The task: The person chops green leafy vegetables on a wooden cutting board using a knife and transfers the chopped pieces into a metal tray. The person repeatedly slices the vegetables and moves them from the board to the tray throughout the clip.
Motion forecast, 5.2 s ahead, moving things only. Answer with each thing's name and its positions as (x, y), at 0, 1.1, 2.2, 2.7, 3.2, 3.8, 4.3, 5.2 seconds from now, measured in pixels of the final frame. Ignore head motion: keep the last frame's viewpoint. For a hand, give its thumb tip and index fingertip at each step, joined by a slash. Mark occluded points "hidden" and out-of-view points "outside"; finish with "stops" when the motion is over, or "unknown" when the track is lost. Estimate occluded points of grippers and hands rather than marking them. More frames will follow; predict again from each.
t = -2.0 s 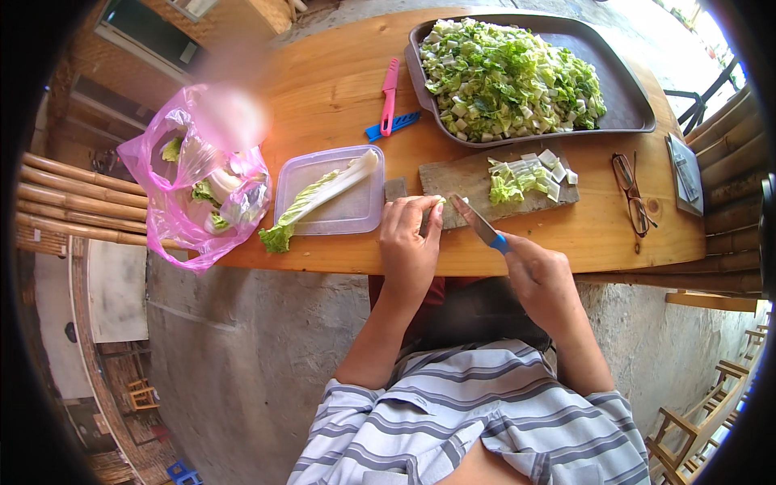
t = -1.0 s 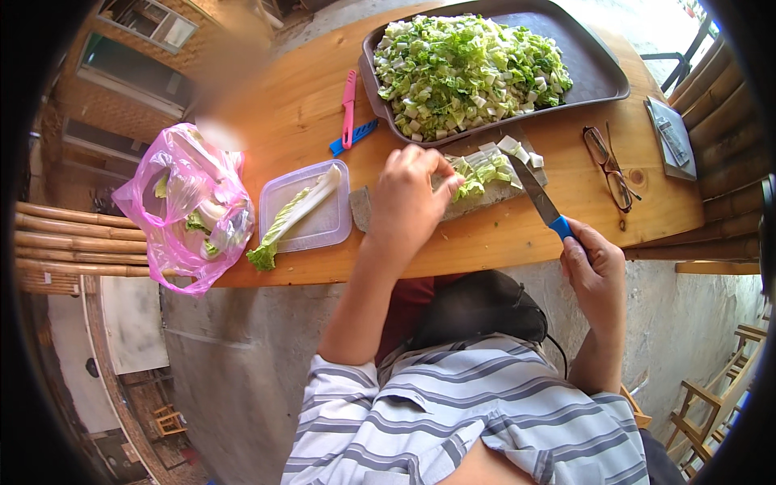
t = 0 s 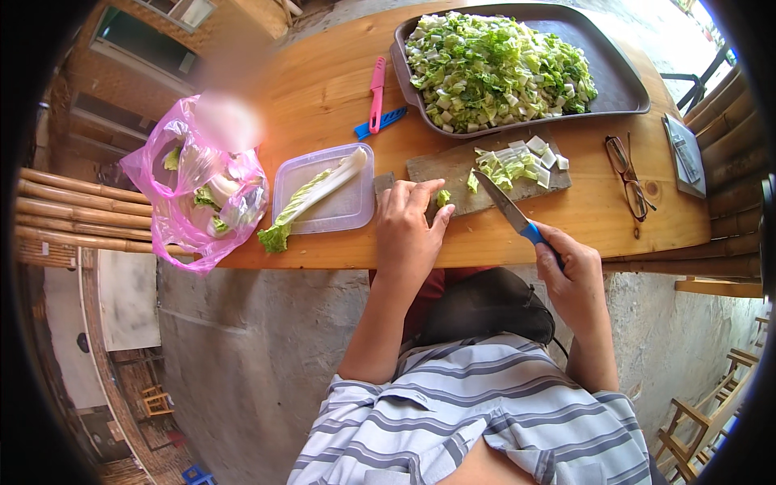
blue-handled knife: (513, 213) (555, 207) (474, 211) (511, 198) (539, 199) (556, 198) (552, 204) (479, 210)
small green cabbage leaf piece: (443, 196) (470, 180) (463, 193) (465, 193) (456, 50) hidden hidden hidden
frilly pale green cabbage leaf piece: hidden hidden hidden hidden (491, 170) (498, 175) (473, 175) (455, 181)
left hand: (446, 209)/(439, 187) (469, 178)/(455, 168) (455, 204)/(450, 199) (462, 198)/(457, 191) (458, 58)/(456, 51) (478, 163)/(474, 155) (453, 165)/(450, 165) (444, 187)/(436, 177)
right hand: (538, 247)/(532, 225) (573, 241)/(567, 219) (500, 258)/(495, 220) (532, 231)/(527, 208) (561, 234)/(553, 216) (574, 233)/(566, 216) (571, 240)/(563, 222) (500, 243)/(498, 219)

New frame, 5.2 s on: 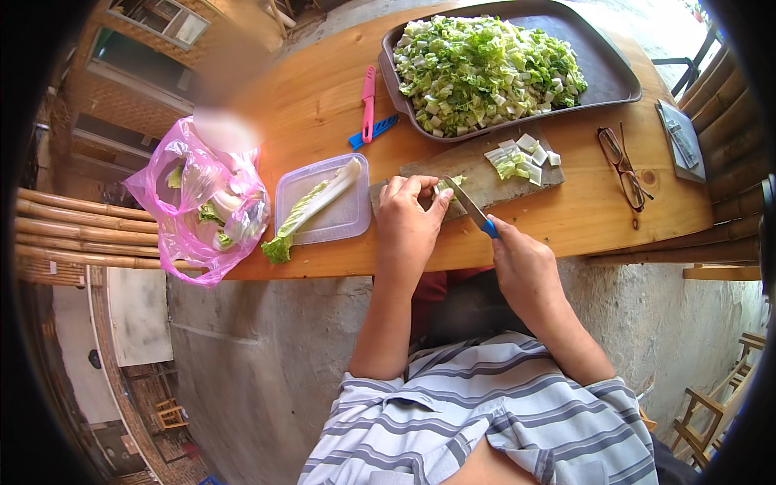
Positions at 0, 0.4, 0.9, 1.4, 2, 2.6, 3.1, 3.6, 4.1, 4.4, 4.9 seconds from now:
blue-handled knife: (474, 211) (477, 212) (502, 197) (458, 214) (442, 203) (505, 197) (550, 190) (555, 187) (531, 199) (528, 199) (504, 196)
frilly pale green cabbage leaf piece: (447, 184) (421, 195) (433, 202) (430, 198) (432, 190) (431, 195) (475, 29) hidden hidden hidden hidden
pale green cabbage leaf offcut: hidden (459, 181) (459, 181) (459, 181) (459, 181) (459, 181) (459, 181) (469, 178) (470, 177) (476, 180) (480, 183)
left hand: (439, 191)/(430, 182) (420, 199)/(418, 184) (441, 210)/(427, 185) (431, 207)/(427, 202) (428, 205)/(427, 201) (438, 192)/(432, 185) (476, 29)/(465, 24) (463, 189)/(450, 168) (466, 184)/(454, 174) (464, 188)/(456, 169) (471, 190)/(465, 182)
right hand: (496, 242)/(493, 219) (498, 242)/(497, 218) (523, 230)/(520, 201) (486, 251)/(480, 217) (481, 249)/(465, 204) (529, 230)/(524, 202) (572, 226)/(565, 201) (576, 225)/(569, 202) (554, 233)/(549, 209) (551, 234)/(546, 209) (529, 233)/(526, 206)

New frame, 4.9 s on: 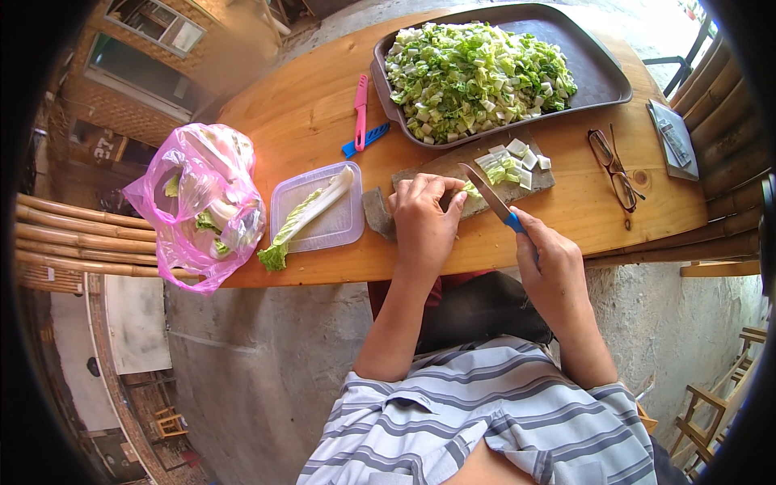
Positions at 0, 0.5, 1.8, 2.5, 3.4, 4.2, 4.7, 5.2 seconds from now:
blue-handled knife: (495, 201) (486, 205) (521, 193) (562, 187) (507, 199) (490, 195) (525, 189) (554, 195)
ribbed green-white cabbage piece: hidden (489, 167) (489, 167) (489, 164) (479, 182) (479, 179) (481, 186) (468, 84)
left hand: (463, 195)/(457, 188) (462, 196)/(458, 191) (467, 181)/(461, 174) (490, 150)/(480, 137) (476, 196)/(468, 188) (466, 195)/(462, 188) (491, 191)/(474, 167) (468, 85)/(458, 78)
right hand: (521, 237)/(517, 210) (505, 243)/(506, 211) (543, 223)/(538, 204) (580, 223)/(573, 202) (527, 234)/(525, 208) (515, 231)/(511, 200) (549, 223)/(541, 210) (574, 229)/(566, 214)

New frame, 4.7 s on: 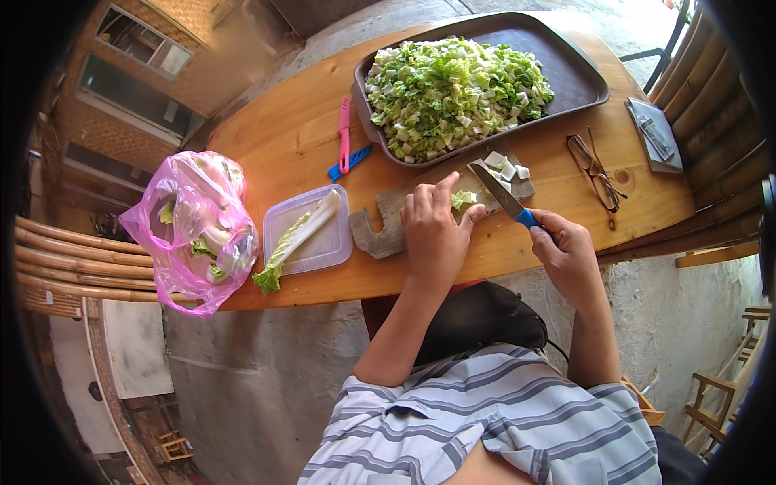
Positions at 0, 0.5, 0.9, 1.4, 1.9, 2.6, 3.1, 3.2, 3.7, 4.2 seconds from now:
blue-handled knife: (507, 200) (536, 203) (557, 205) (539, 203) (520, 214) (468, 216) (480, 218) (489, 223) (523, 215) (541, 209)
ribbed green-white cabbage piece: (463, 200) (441, 102) hidden hidden hidden hidden hidden hidden hidden hidden
small green-white cabbage piece: hidden (485, 178) (485, 178) (481, 181) (451, 204) (452, 204) (454, 202) (454, 204) (466, 205) (425, 59)
left hand: (474, 204)/(456, 182) (444, 102)/(435, 96) (457, 64)/(455, 60) (481, 178)/(474, 168) (446, 204)/(443, 199) (443, 211)/(436, 210) (444, 209)/(436, 208) (443, 208)/(435, 207) (468, 209)/(459, 195) (437, 59)/(425, 50)
right hand: (532, 231)/(524, 219) (558, 234)/(549, 221) (575, 236)/(565, 221) (563, 235)/(553, 221) (544, 245)/(535, 232) (499, 246)/(491, 220) (508, 242)/(500, 219) (520, 242)/(509, 226) (549, 239)/(538, 231) (565, 236)/(553, 224)

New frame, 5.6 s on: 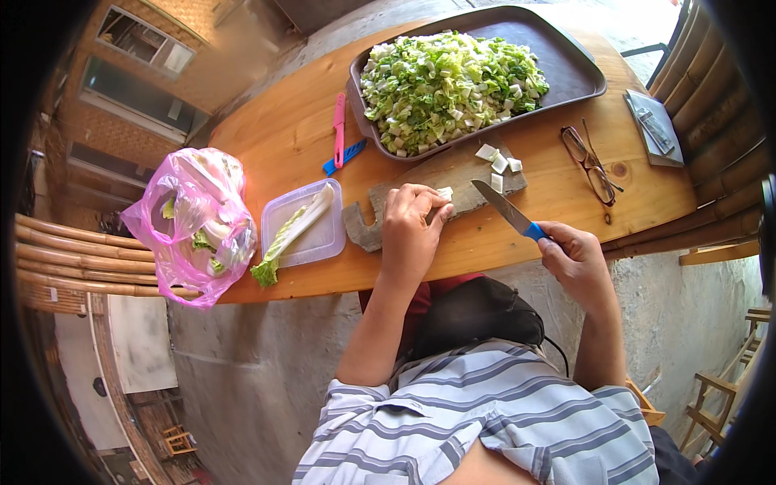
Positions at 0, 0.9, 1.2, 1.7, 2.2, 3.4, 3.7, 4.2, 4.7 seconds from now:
blue-handled knife: (513, 215) (470, 200) (470, 201) (493, 187) (522, 185) (535, 195) (477, 208) (471, 213) (461, 203)
white cabbage stem chunk: (444, 194) (449, 191) (449, 192) (448, 191) (437, 120) hidden hidden hidden hidden
white cabbage stem chunk: (487, 153) (487, 153) (487, 153) (487, 153) (487, 153) (449, 178) (451, 205) (452, 199) (453, 196)
left hand: (447, 207)/(440, 204) (449, 205)/(442, 203) (449, 208)/(445, 206) (449, 201)/(443, 188) (442, 122)/(430, 119) (448, 190)/(447, 171) (452, 214)/(439, 196) stops
right hand: (539, 243)/(529, 231) (508, 218)/(493, 198) (510, 221)/(494, 201) (521, 206)/(511, 199) (550, 208)/(538, 200) (559, 223)/(547, 210) (507, 232)/(500, 212) (497, 242)/(492, 218) (489, 232)/(484, 206)

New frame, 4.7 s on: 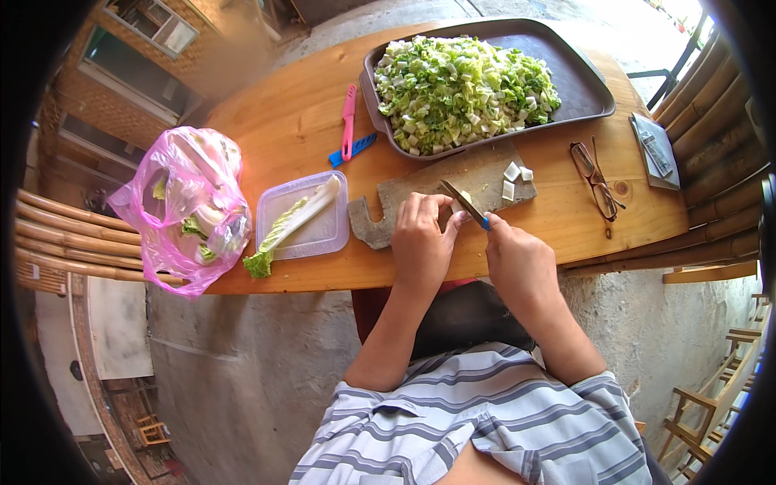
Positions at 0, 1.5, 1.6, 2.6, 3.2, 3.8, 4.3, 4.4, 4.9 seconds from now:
blue-handled knife: (469, 207) (563, 203) (564, 204) (486, 211) (473, 205) (529, 222) (541, 217) (549, 215) (564, 213)
white cabbage stem chunk: (512, 172) (512, 172) (512, 172) (459, 193) (463, 191) (469, 193) (440, 84) hidden hidden
left hand: (460, 215)/(445, 203) (505, 150)/(499, 138) (508, 164)/(501, 152) (458, 199)/(446, 196) (458, 200)/(450, 196) (469, 202)/(465, 186) (442, 95)/(437, 85) (449, 82)/(447, 71) (495, 194)/(510, 184)
right hand: (495, 239)/(491, 213) (582, 230)/(570, 217) (583, 230)/(570, 217) (508, 239)/(505, 215) (496, 235)/(493, 212) (552, 250)/(545, 237) (566, 245)/(559, 232) (573, 243)/(565, 230) (583, 240)/(574, 229)

